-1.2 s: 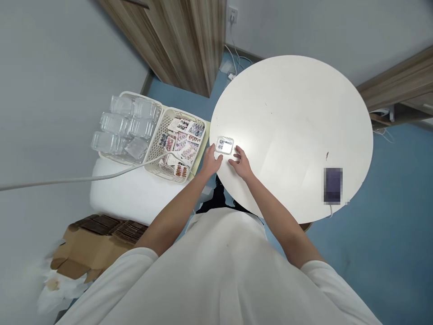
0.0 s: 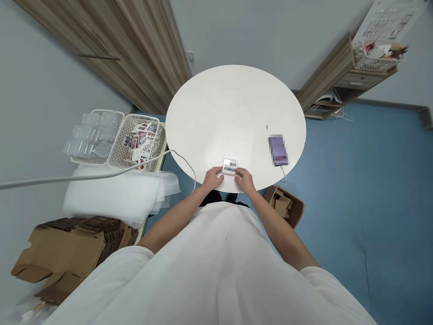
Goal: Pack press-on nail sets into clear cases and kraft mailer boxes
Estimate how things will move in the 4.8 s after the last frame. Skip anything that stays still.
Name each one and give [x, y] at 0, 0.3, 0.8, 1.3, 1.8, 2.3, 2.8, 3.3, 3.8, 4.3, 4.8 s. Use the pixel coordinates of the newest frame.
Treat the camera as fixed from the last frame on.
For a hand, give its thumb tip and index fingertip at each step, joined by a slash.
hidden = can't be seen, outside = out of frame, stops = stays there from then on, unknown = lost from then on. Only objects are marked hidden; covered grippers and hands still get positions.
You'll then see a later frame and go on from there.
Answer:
clear case of press-on nails: [230, 167] [229, 168] [226, 168] [225, 170] [228, 166] [225, 169] hidden hidden hidden hidden [225, 160]
left hand: [222, 176]/[224, 168] [222, 178]/[225, 171] [218, 180]/[226, 169] [223, 180]/[226, 169] [221, 170]/[227, 167] [221, 171]/[224, 169] [223, 168]/[227, 156] [223, 172]/[229, 159] [222, 179]/[225, 169] [215, 167]/[217, 164] [209, 162]/[206, 162]
right hand: [237, 177]/[234, 170] [236, 179]/[233, 172] [231, 179]/[228, 164] [232, 177]/[228, 165] [230, 178]/[229, 163] [236, 173]/[232, 169] [237, 160]/[234, 160] [240, 159]/[237, 156] [229, 179]/[225, 169] [230, 168]/[229, 166] [239, 162]/[240, 163]

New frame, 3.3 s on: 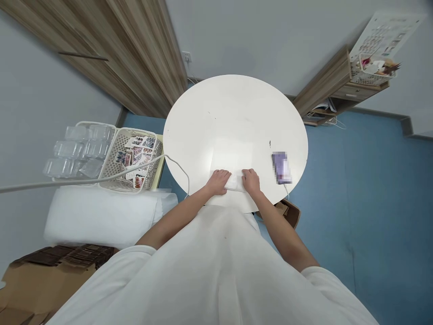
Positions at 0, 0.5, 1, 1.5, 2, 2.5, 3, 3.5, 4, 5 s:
white foam wrapping sheet: [233, 177] [229, 183] [227, 178] [228, 174] [228, 175] [229, 174] [225, 177] [222, 177] [221, 174] [227, 170]
left hand: [226, 190]/[232, 176] [225, 198]/[228, 187] [218, 186]/[220, 182] [211, 179]/[208, 179] [210, 179]/[209, 166] [222, 185]/[232, 179] [220, 191]/[230, 182] [220, 192]/[224, 178] [217, 195]/[220, 182] [222, 186]/[222, 185]
right hand: [243, 176]/[240, 172] [233, 198]/[228, 187] [233, 187]/[232, 184] [242, 178]/[244, 180] [245, 181]/[250, 174] [237, 184]/[248, 176] [238, 182]/[243, 178] [227, 180]/[227, 176] [225, 187]/[225, 173] [223, 189]/[225, 175]

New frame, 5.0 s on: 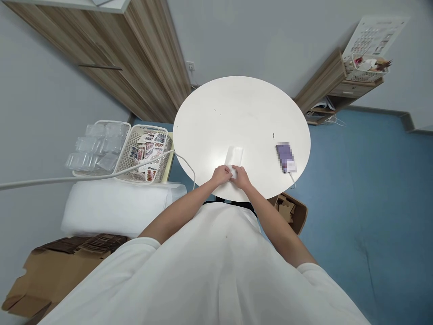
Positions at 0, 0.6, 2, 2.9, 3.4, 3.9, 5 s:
white foam wrapping sheet: [233, 163] [229, 167] [233, 174] [234, 172] [235, 172] [214, 160] [188, 143]
left hand: [229, 177]/[229, 176] [235, 191]/[236, 183] [227, 181]/[226, 177] [229, 181]/[229, 171] [228, 183]/[226, 174] [210, 171]/[208, 163] [185, 155]/[183, 146]
right hand: [230, 180]/[231, 168] [233, 173]/[233, 168] [236, 179]/[238, 182] [235, 183]/[235, 174] [241, 180]/[240, 172] [217, 169]/[218, 161] [190, 151]/[195, 144]

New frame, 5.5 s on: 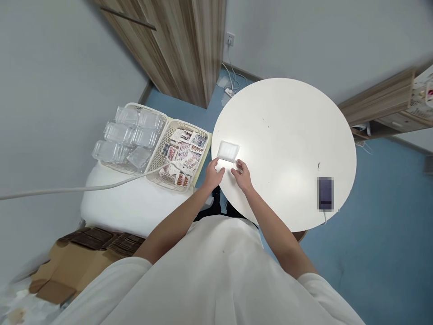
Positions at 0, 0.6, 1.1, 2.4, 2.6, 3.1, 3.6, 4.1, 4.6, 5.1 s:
kraft mailer box: [74, 266] [74, 266] [74, 266] [95, 268] [99, 265] [86, 270] [99, 269] [128, 255] [156, 234] [217, 190]
left hand: [223, 168]/[219, 158] [225, 190]/[221, 182] [176, 235]/[167, 226] [122, 287]/[133, 278] [119, 291]/[130, 282] [99, 310]/[112, 294] [128, 300]/[140, 287] [129, 298]/[115, 296] [137, 279]/[127, 269] [201, 231]/[197, 215]
right hand: [233, 169]/[238, 159] [239, 188]/[236, 179] [205, 212]/[203, 206] [128, 282]/[126, 274] [142, 284]/[140, 277] [149, 286]/[137, 271] [126, 271]/[110, 251] [159, 246]/[146, 233] [183, 234]/[177, 220] [263, 211]/[262, 195]

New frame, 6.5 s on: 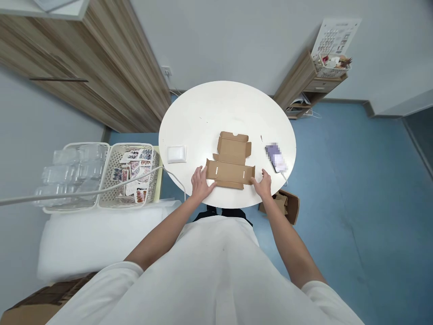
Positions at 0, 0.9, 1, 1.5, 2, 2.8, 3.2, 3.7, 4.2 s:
kraft mailer box: [231, 163] [232, 160] [231, 163] [228, 165] [225, 169] [227, 171] stops
left hand: [216, 183]/[209, 168] [229, 183]/[228, 161] [229, 183]/[227, 160] [226, 187]/[225, 164] [205, 182]/[205, 172] [213, 180]/[211, 172] [212, 181]/[211, 173] [220, 196]/[216, 169] [221, 196]/[216, 169]
right hand: [253, 178]/[262, 168] [249, 153]/[250, 158] [248, 155]/[248, 160] [238, 186]/[235, 165] [232, 188]/[234, 167] [229, 199]/[230, 170] unknown

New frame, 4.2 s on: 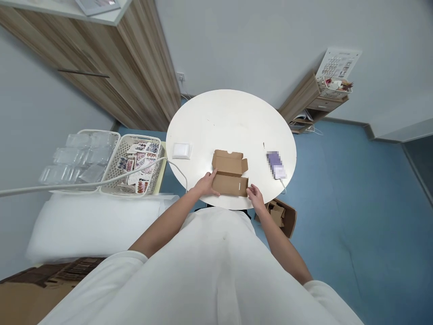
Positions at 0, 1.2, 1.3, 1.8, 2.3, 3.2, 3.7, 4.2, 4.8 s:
white foam wrapping sheet: [181, 151] [181, 151] [181, 151] [181, 151] [181, 151] [181, 151] [184, 154] [210, 156] [237, 170]
kraft mailer box: [229, 174] [233, 170] [233, 170] [237, 163] stops
left hand: [219, 196]/[217, 170] [225, 191]/[216, 172] [225, 190]/[217, 172] [231, 183]/[226, 169] [230, 183]/[224, 173] [178, 158]/[171, 152] [180, 159]/[179, 154] [204, 160]/[202, 155] [235, 182]/[233, 171]
right hand: [248, 189]/[252, 183] [237, 196]/[247, 178] [239, 194]/[247, 177] [245, 187]/[249, 172] [245, 183]/[249, 170] [194, 160]/[197, 154] [188, 159]/[192, 155] [216, 161]/[218, 158] [242, 176]/[241, 171]

